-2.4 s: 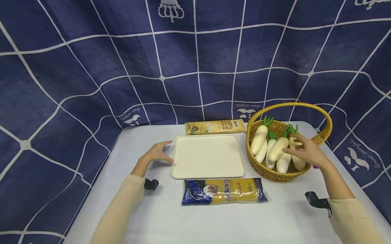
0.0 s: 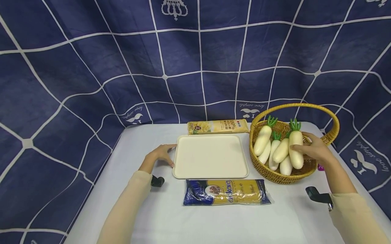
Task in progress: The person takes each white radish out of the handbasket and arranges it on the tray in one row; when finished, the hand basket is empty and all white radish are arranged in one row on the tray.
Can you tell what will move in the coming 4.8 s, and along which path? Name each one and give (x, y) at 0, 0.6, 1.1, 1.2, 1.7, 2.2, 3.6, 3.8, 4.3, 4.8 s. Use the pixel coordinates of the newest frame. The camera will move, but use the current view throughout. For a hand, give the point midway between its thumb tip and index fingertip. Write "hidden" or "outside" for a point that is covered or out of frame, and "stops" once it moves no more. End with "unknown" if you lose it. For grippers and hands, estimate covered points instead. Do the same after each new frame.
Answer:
white radish with green leaves: (296, 148) (286, 153) (275, 160) (273, 162) (256, 169) (231, 160) (189, 153) (188, 154) (188, 156) (185, 156)
right hand: (298, 140) (289, 143) (276, 149) (274, 151) (257, 157) (230, 149) (186, 146) (185, 147) (184, 149) (182, 151)

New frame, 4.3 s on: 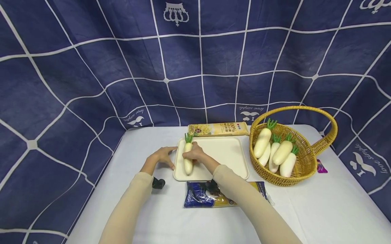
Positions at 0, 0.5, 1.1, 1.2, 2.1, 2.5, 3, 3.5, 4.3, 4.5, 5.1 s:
right hand: (185, 151) (183, 153) (186, 154) (185, 155) (184, 156) (190, 154) (205, 149) (230, 150) (279, 142) (286, 141) (290, 143)

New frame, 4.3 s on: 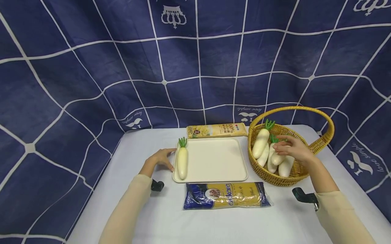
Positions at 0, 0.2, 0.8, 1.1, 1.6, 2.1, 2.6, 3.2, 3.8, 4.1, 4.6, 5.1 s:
white radish with green leaves: (279, 156) (279, 156) (280, 153) (280, 153) (279, 153) (275, 152) (278, 151) (279, 155) (278, 164) (277, 167) (269, 174) (256, 173)
right hand: (277, 142) (284, 141) (288, 143) (285, 143) (281, 146) (277, 145) (280, 143) (281, 146) (279, 154) (278, 158) (269, 164) (256, 162)

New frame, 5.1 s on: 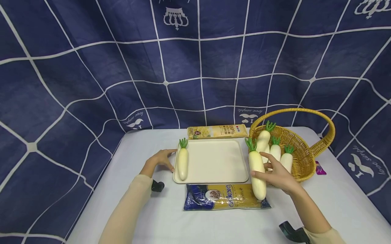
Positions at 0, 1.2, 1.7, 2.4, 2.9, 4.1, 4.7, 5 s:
white radish with green leaves: (257, 174) (228, 161) (216, 154) (203, 156) (198, 159) (195, 163) stops
right hand: (256, 164) (226, 151) (214, 145) (200, 149) (195, 154) (192, 158) stops

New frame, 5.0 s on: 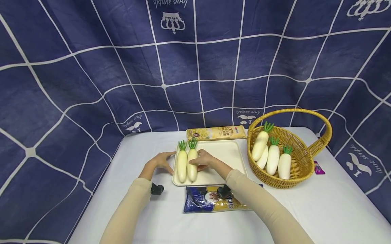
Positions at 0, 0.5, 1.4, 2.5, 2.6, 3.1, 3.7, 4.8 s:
right hand: (191, 159) (195, 156) (215, 155) (260, 149) (262, 144) (263, 138) (261, 140) (258, 144)

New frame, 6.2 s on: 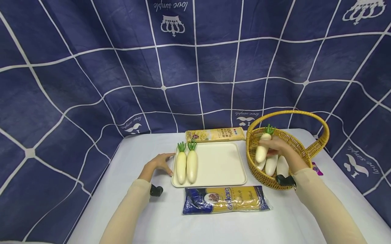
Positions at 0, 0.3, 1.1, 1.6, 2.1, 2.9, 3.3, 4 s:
white radish with green leaves: (263, 148) (265, 151) (269, 157) (273, 164) (272, 172) (256, 181) (242, 173) (225, 163)
right hand: (260, 145) (263, 147) (270, 152) (275, 158) (273, 165) (254, 171) (240, 163) (223, 155)

